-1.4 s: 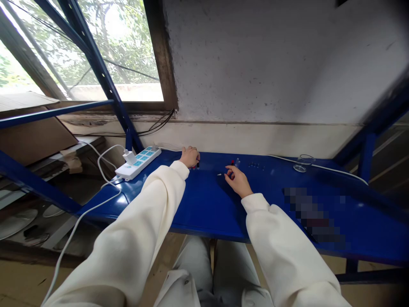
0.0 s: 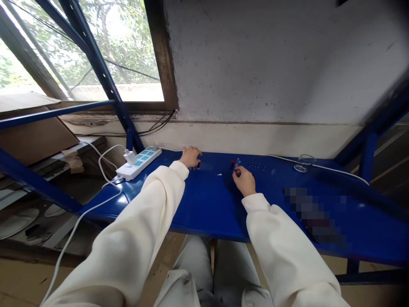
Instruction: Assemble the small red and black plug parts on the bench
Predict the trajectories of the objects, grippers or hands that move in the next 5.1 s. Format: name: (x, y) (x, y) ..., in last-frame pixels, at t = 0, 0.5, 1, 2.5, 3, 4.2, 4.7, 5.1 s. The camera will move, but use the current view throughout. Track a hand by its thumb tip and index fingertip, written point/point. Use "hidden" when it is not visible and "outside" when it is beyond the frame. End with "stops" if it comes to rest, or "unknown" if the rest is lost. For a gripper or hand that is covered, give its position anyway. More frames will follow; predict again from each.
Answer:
black plug part: hidden hidden hidden (218, 169) (219, 168) (225, 170) stops
left hand: (200, 160)/(202, 157) (229, 174)/(235, 161) (227, 168)/(228, 167) (218, 170)/(216, 170) (216, 169)/(215, 168) (223, 171)/(222, 169) stops

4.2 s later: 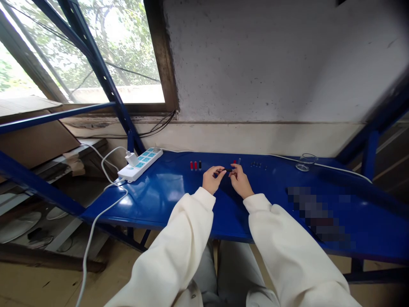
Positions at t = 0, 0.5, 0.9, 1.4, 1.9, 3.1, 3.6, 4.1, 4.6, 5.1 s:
black plug part: (228, 171) (228, 171) (229, 171) (213, 158) (205, 164) stops
red plug part: (235, 161) (235, 161) (235, 161) (235, 161) (235, 161) (235, 161) (235, 161) (235, 161) (227, 163) (222, 167)
left hand: (225, 171)/(224, 169) (226, 172)/(225, 170) (226, 171)/(226, 169) (211, 155)/(211, 154) (204, 161)/(204, 161) (203, 162)/(204, 161) (226, 162)/(230, 158) (231, 167)/(236, 161) (226, 164)/(226, 164) (220, 167)/(217, 168)
right hand: (233, 175)/(231, 165) (232, 177)/(231, 166) (232, 177)/(231, 165) (232, 176)/(231, 165) (232, 176)/(228, 167) (232, 175)/(228, 167) (238, 174)/(232, 173) (240, 175)/(236, 176) (236, 173)/(236, 168) (233, 170)/(235, 165)

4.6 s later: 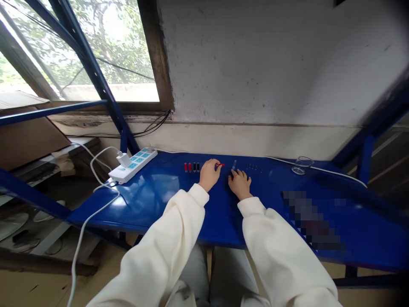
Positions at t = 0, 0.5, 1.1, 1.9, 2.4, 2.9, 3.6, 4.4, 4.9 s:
red plug part: (222, 165) (216, 169) (217, 170) (218, 169) (222, 171) (214, 162) (204, 167) stops
clear plastic sleeve: (235, 164) (235, 164) (226, 167) (226, 167) (225, 171) (214, 159) hidden hidden hidden
left hand: (221, 166)/(221, 166) (214, 170)/(212, 170) (214, 170)/(212, 171) (214, 170)/(213, 170) (219, 171)/(218, 171) (214, 160)/(214, 159) (203, 164)/(204, 165) (203, 164)/(204, 163) (210, 163)/(211, 161)
right hand: (231, 176)/(232, 170) (229, 172)/(230, 167) (235, 165)/(233, 165) (233, 165)/(231, 167) (228, 167)/(226, 169) (226, 170)/(224, 167) stops

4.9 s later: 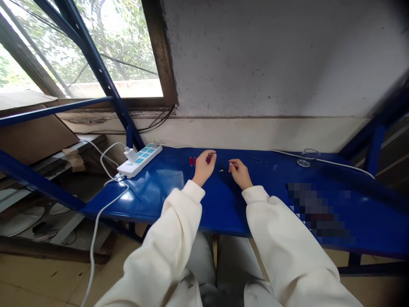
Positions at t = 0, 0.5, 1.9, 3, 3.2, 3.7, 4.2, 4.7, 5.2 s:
red plug part: (208, 159) (208, 159) (208, 160) (219, 167) (218, 166) (219, 167) (219, 169) (217, 170) (216, 171)
left hand: (214, 156)/(216, 155) (211, 165)/(214, 170) (197, 161)/(201, 165) (216, 166)/(215, 165) (216, 166)/(215, 165) (217, 166)/(216, 166) (217, 165)/(216, 169) (217, 167)/(218, 166) (216, 166)/(218, 165)
right hand: (230, 164)/(228, 163) (232, 166)/(230, 169) (207, 165)/(209, 165) (227, 162)/(226, 173) (226, 162)/(226, 173) (226, 162)/(227, 173) (224, 163)/(223, 168) (214, 173)/(218, 176) (215, 174)/(217, 175)

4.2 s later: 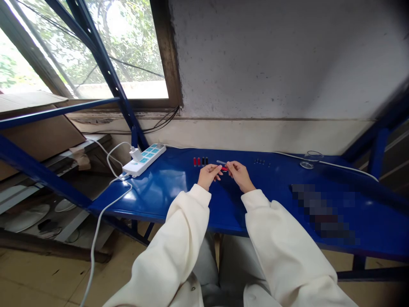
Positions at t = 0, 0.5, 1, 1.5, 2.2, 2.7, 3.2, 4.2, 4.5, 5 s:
black plug part: (206, 160) (206, 160) (206, 160) (206, 160) (206, 160) (206, 160) (206, 160) (216, 164) (224, 167) (224, 167)
red plug part: (224, 169) (222, 170) (221, 170) (237, 156) stops
clear plastic sleeve: (221, 163) (224, 166) hidden hidden hidden hidden hidden (240, 157) stops
left hand: (221, 166)/(220, 169) (221, 167)/(222, 166) (221, 166)/(222, 166) (221, 169)/(223, 170) (223, 170)/(225, 171) (222, 170)/(224, 172) (214, 172)/(212, 160) (214, 163)/(215, 161) (220, 165)/(220, 164) (219, 165)/(219, 164)
right hand: (229, 163)/(227, 168) (219, 173)/(222, 176) (219, 174)/(221, 175) (235, 160)/(237, 161) (234, 161)/(237, 162) (236, 162)/(237, 162) (236, 162)/(238, 162) (229, 163)/(230, 169) (230, 163)/(229, 173) (229, 164)/(228, 172)

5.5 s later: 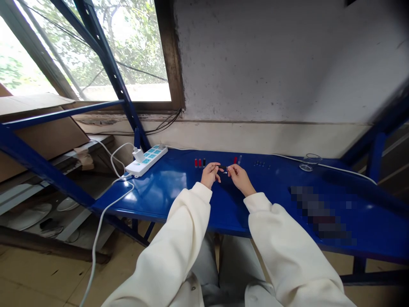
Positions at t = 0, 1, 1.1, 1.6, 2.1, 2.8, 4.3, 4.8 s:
black plug part: (224, 169) (220, 170) (220, 170) (223, 171) (221, 171) (227, 169) (237, 164) (237, 163)
clear plastic sleeve: hidden (223, 170) (223, 170) (225, 172) (224, 170) (225, 162) hidden hidden
left hand: (219, 166)/(219, 165) (215, 165)/(216, 174) (214, 164)/(216, 175) (218, 165)/(218, 176) (217, 164)/(216, 175) (215, 162)/(214, 171) (223, 171)/(224, 173) (225, 173)/(226, 175)
right hand: (229, 167)/(229, 174) (227, 169)/(227, 175) (227, 170)/(227, 176) (228, 168)/(228, 177) (226, 170)/(225, 175) (232, 166)/(230, 167) (236, 166)/(238, 167) (235, 166)/(237, 167)

